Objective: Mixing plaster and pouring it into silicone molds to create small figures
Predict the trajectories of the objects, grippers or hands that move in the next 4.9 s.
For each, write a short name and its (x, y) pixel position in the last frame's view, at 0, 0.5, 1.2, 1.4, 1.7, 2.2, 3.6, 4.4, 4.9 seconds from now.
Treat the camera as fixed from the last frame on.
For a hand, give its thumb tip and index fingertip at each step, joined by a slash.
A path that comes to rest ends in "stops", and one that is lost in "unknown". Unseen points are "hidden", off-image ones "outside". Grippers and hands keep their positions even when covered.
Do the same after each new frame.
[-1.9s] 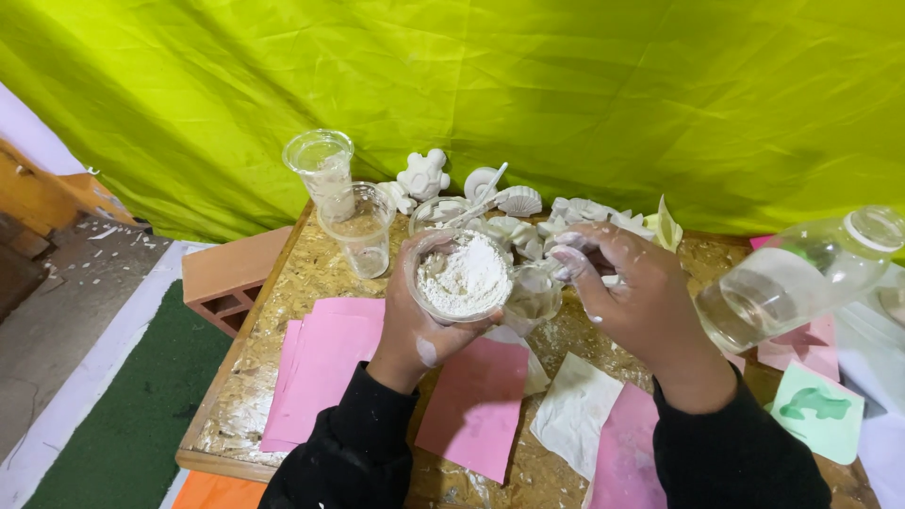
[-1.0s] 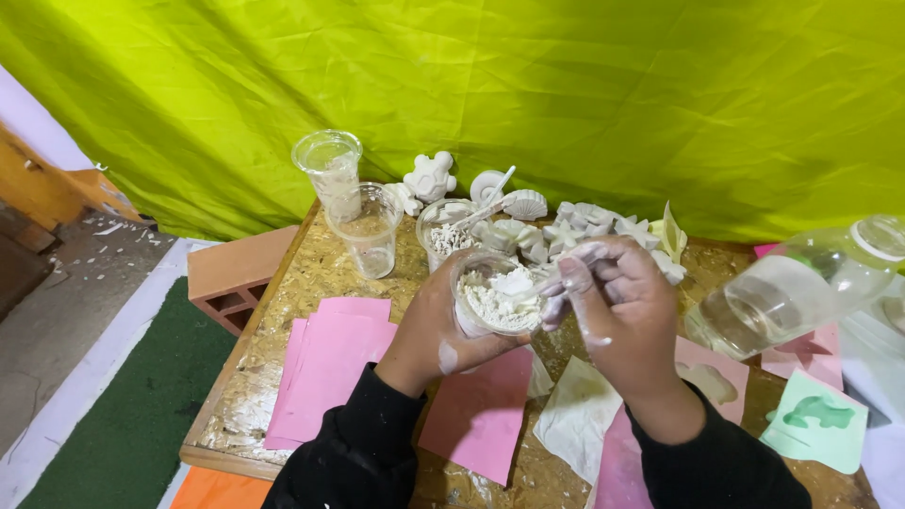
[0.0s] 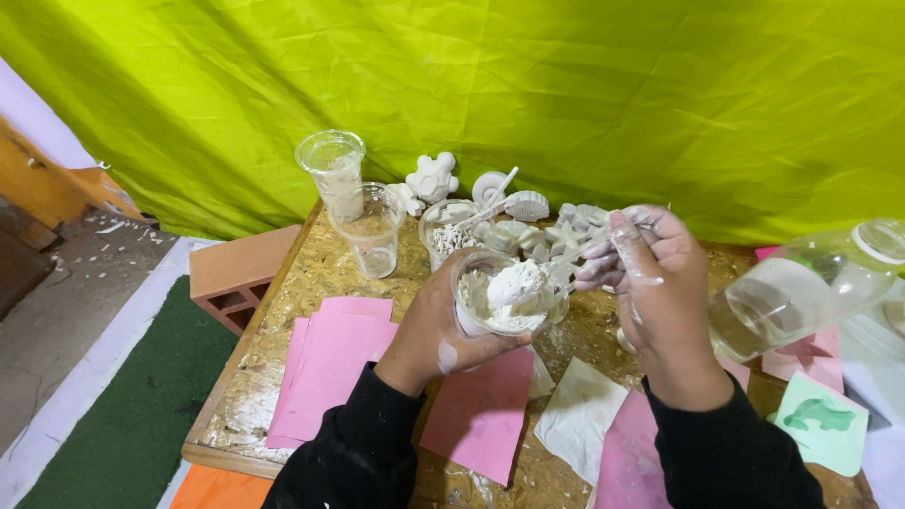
plastic cup of plaster powder: (499, 298) (468, 285) (462, 279) (465, 282) (475, 285) (448, 278) (309, 243) stops
clear plastic water bottle: (797, 293) (797, 293) (797, 293) (797, 293) (797, 293) (797, 293) (823, 298) (820, 293) (787, 299)
clear plastic powder spoon: (563, 262) (601, 244) (563, 265) (563, 265) (603, 240) (453, 245) (328, 189) stops
left hand: (523, 341)/(497, 255) (498, 316)/(464, 246) (491, 313)/(451, 240) (494, 315)/(451, 243) (502, 320)/(466, 244) (483, 319)/(440, 236) (278, 254)/(224, 231) (543, 345)/(526, 260) (567, 346)/(532, 258)
right hand: (618, 216)/(617, 217) (658, 194)/(663, 203) (579, 263)/(577, 246) (580, 276)/(576, 254) (657, 233)/(673, 216) (676, 261)/(732, 199) (753, 281)/(903, 279) (737, 295)/(882, 272) (705, 302)/(838, 267)

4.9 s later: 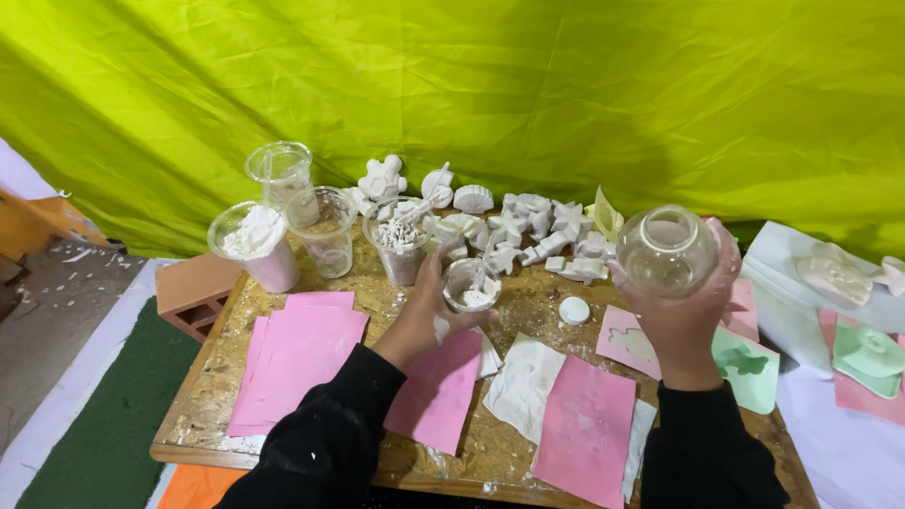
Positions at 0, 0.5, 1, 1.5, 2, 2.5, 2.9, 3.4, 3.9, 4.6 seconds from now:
small plastic mixing cup: (471, 288) (482, 288) (505, 309) (504, 311) (506, 314) (508, 314) (508, 315) (507, 315) (508, 314) (504, 306)
clear plastic water bottle: (666, 254) (637, 258) (620, 267) (614, 268) (620, 266) (611, 267) (613, 267) (610, 267) (611, 267) (640, 253)
plaster-coated stirring spoon: (479, 276) (485, 271) (512, 275) (512, 277) (515, 280) (514, 280) (515, 281) (514, 281) (514, 280) (512, 273)
left hand: (494, 316)/(464, 242) (491, 330)/(476, 273) (506, 344)/(493, 271) (505, 348)/(495, 274) (505, 349)/(500, 280) (507, 349)/(501, 280) (506, 350)/(497, 278) (507, 349)/(501, 281) (506, 349)/(500, 280) (505, 341)/(498, 271)
right hand: (617, 267)/(715, 225) (596, 277)/(674, 231) (590, 289)/(625, 252) (590, 287)/(602, 263) (585, 281)/(598, 264) (589, 284)/(591, 267) (587, 287)/(594, 267) (590, 284)/(592, 267) (588, 285)/(590, 268) (605, 269)/(683, 224)

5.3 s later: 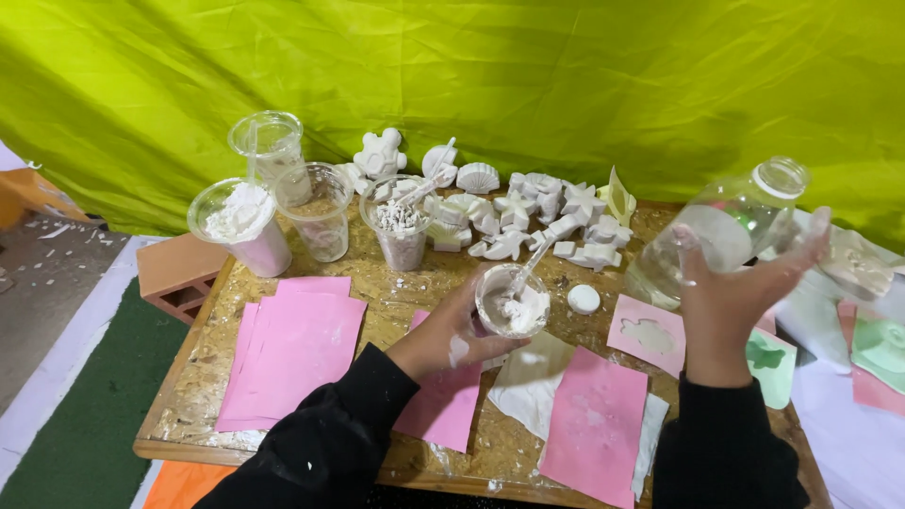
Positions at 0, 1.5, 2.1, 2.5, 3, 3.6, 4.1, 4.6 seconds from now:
small plastic mixing cup: (511, 304) (519, 333) (515, 337) (515, 334) (515, 334) (520, 329) (507, 292) (526, 296)
clear plastic water bottle: (714, 238) (708, 233) (708, 233) (708, 233) (708, 233) (708, 233) (708, 233) (681, 231)
plaster-coated stirring spoon: (529, 267) (541, 332) (536, 348) (559, 345) (550, 334) (553, 325) (521, 259) (538, 265)
left hand: (518, 346)/(513, 276) (530, 369)/(539, 311) (523, 376)/(534, 318) (529, 372)/(535, 319) (526, 363)/(532, 319) (533, 365)/(539, 313) (527, 333)/(524, 273) (529, 334)/(519, 269)
right hand: (691, 234)/(825, 224) (543, 353)/(523, 337) (547, 365)/(528, 350) (578, 355)/(570, 340) (571, 344)/(571, 328) (567, 338)/(582, 308) (678, 250)/(775, 239) (633, 253)/(731, 208)

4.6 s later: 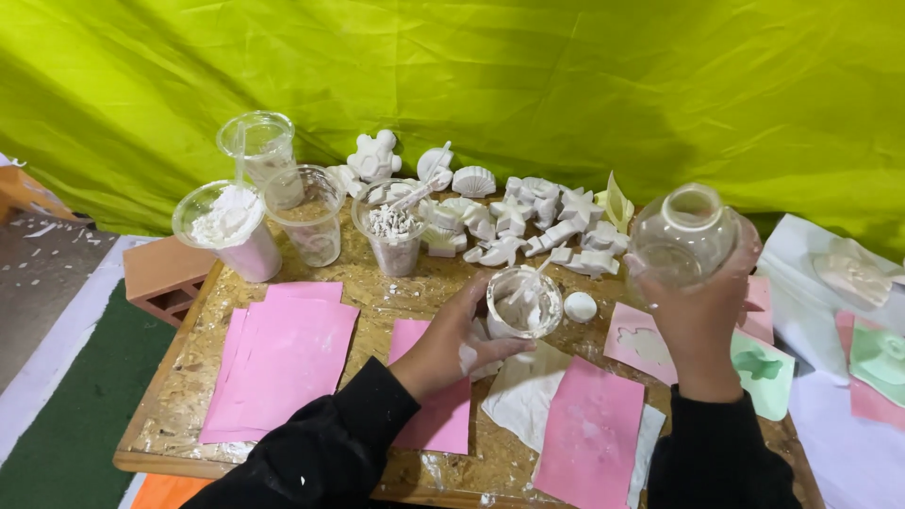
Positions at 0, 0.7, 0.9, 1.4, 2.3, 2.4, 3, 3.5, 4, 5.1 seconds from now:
small plastic mixing cup: (523, 305) (521, 309) (521, 309) (525, 311) (524, 326) (521, 330) (516, 338) (519, 345) (518, 342) (518, 351)
clear plastic water bottle: (683, 240) (643, 263) (648, 263) (651, 260) (650, 256) (681, 241) (700, 238) stops
plaster-coated stirring spoon: (536, 274) (532, 275) (534, 275) (535, 282) (542, 299) (534, 302) (543, 313) (538, 337) (532, 352) (548, 362)
left hand: (526, 345)/(517, 278) (533, 350)/(523, 281) (531, 351)/(523, 280) (531, 354)/(524, 282) (523, 364)/(526, 292) (520, 369)/(527, 295) (522, 381)/(527, 305) (525, 386)/(534, 319) (526, 380)/(533, 316) (530, 386)/(538, 329)
right hand: (633, 262)/(733, 217) (621, 285)/(654, 244) (614, 279)/(643, 246) (619, 272)/(636, 250) (616, 279)/(692, 224) (635, 258)/(728, 210) (655, 242)/(772, 217) (551, 354)/(579, 310) (539, 381)/(535, 358) (559, 373)/(557, 351)

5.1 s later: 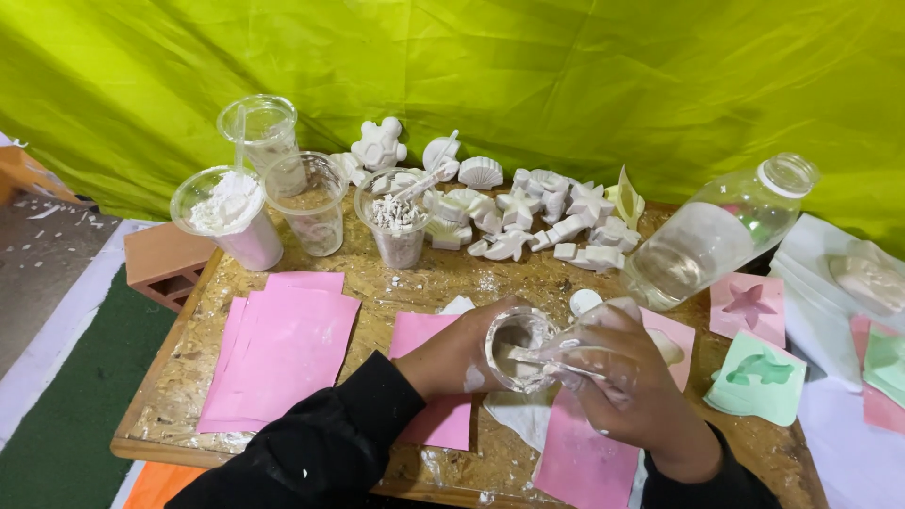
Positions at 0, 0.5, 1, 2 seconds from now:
right hand: (564, 374)/(564, 351) (551, 370)/(556, 343) (567, 369)/(573, 345) (535, 389)/(532, 369)

